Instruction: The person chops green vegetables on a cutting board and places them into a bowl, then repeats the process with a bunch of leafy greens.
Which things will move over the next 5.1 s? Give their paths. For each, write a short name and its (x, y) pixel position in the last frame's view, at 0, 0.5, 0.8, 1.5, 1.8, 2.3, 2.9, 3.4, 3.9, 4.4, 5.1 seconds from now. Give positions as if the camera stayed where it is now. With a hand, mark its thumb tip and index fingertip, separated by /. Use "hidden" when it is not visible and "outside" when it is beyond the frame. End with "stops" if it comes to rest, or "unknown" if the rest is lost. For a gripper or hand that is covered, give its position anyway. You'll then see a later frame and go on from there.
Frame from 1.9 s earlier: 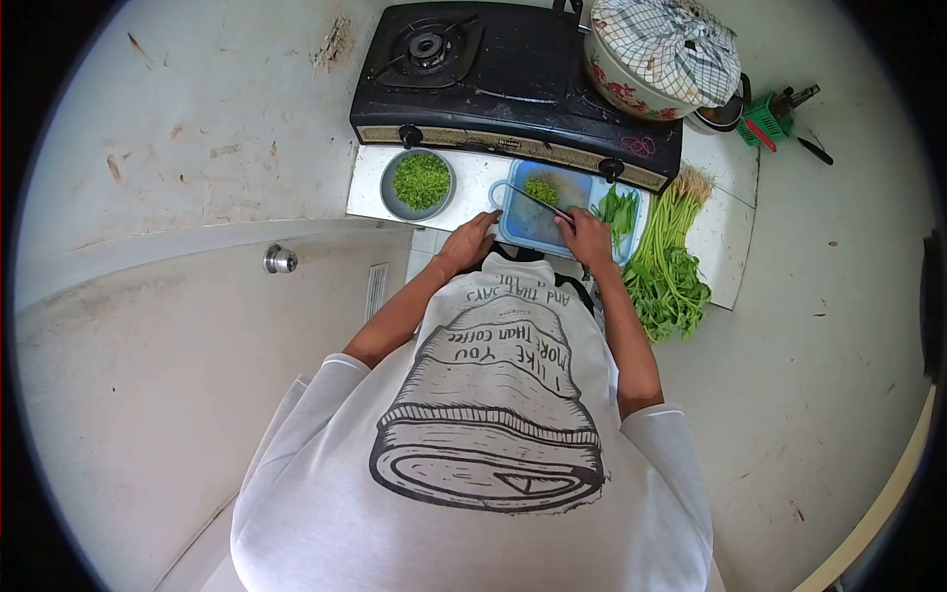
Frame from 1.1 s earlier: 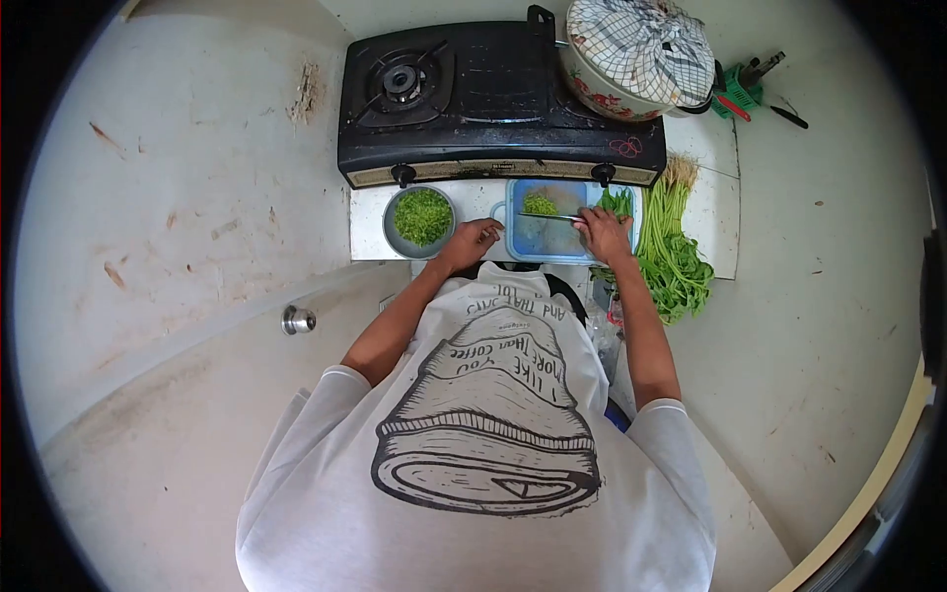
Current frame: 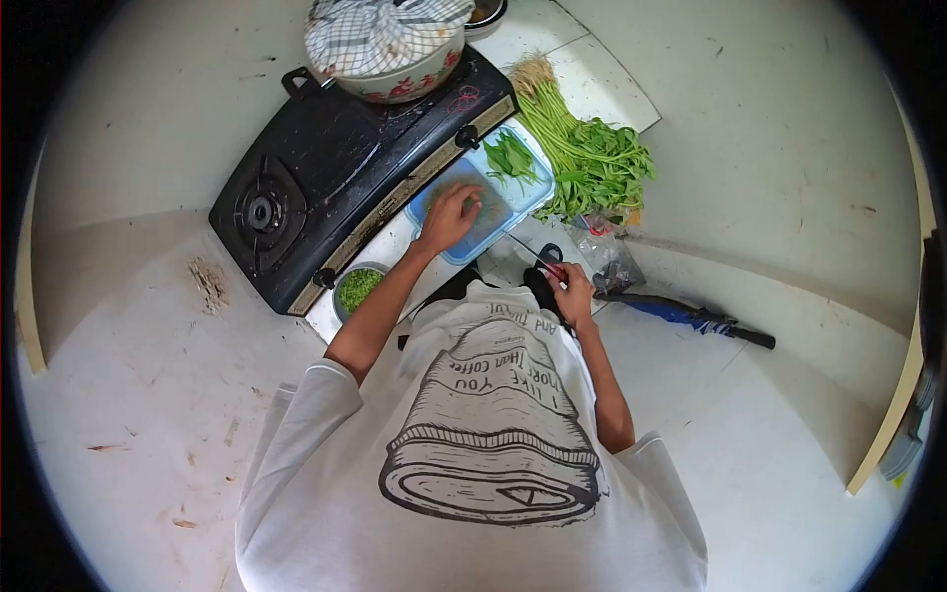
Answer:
kitchen knife with red handle: (536, 256) (586, 245) (584, 238) (579, 234) (583, 235) (582, 237) (580, 242) (576, 222) (573, 147) (519, 164) (442, 179)
small bunch of green leaves: (511, 157) (511, 157) (511, 157) (508, 155) (510, 153) (510, 153) (512, 163) (506, 169) (520, 194) (531, 215) (468, 230)
left hand: (479, 206)/(483, 190) (519, 185)/(532, 178) (523, 182)/(527, 177) (521, 182)/(521, 177) (525, 182)/(528, 177) (517, 186)/(526, 183) (521, 162)/(524, 158) (509, 153)/(510, 147) (537, 182)/(541, 172) (543, 219)/(541, 215) (457, 228)/(470, 226)
right hand: (547, 276)/(553, 269) (593, 263)/(598, 257) (590, 254)/(595, 249) (586, 248)/(591, 242) (587, 251)/(592, 244) (587, 255)/(592, 249) (586, 258)/(591, 252) (586, 245)/(589, 239) (576, 187)/(575, 180) (541, 208)/(532, 192) (471, 216)/(471, 208)

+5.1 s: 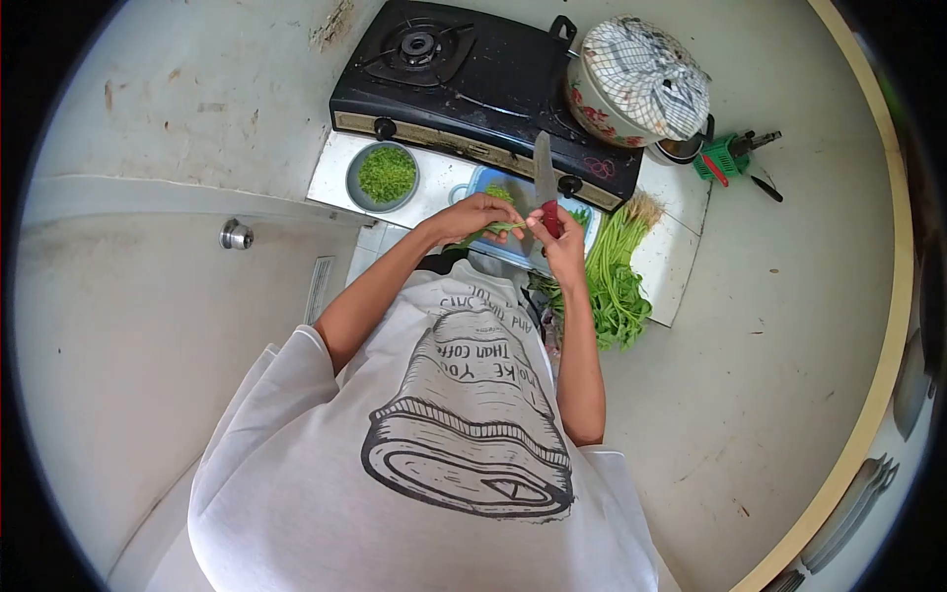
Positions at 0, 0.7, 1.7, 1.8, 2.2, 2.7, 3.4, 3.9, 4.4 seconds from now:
kitchen knife with red handle: (546, 182) (492, 186) (491, 224) (490, 223) (486, 229) stops
small bunch of green leaves: (500, 228) (452, 225) (457, 212) (456, 213) (462, 213) stops
left hand: (511, 216)/(518, 225) (477, 216)/(479, 219) (470, 215)/(474, 211) stops
right hand: (529, 220)/(534, 218) (486, 216)/(492, 213) (497, 248)/(506, 249) (495, 248)/(505, 247) (490, 251)/(504, 250) stops

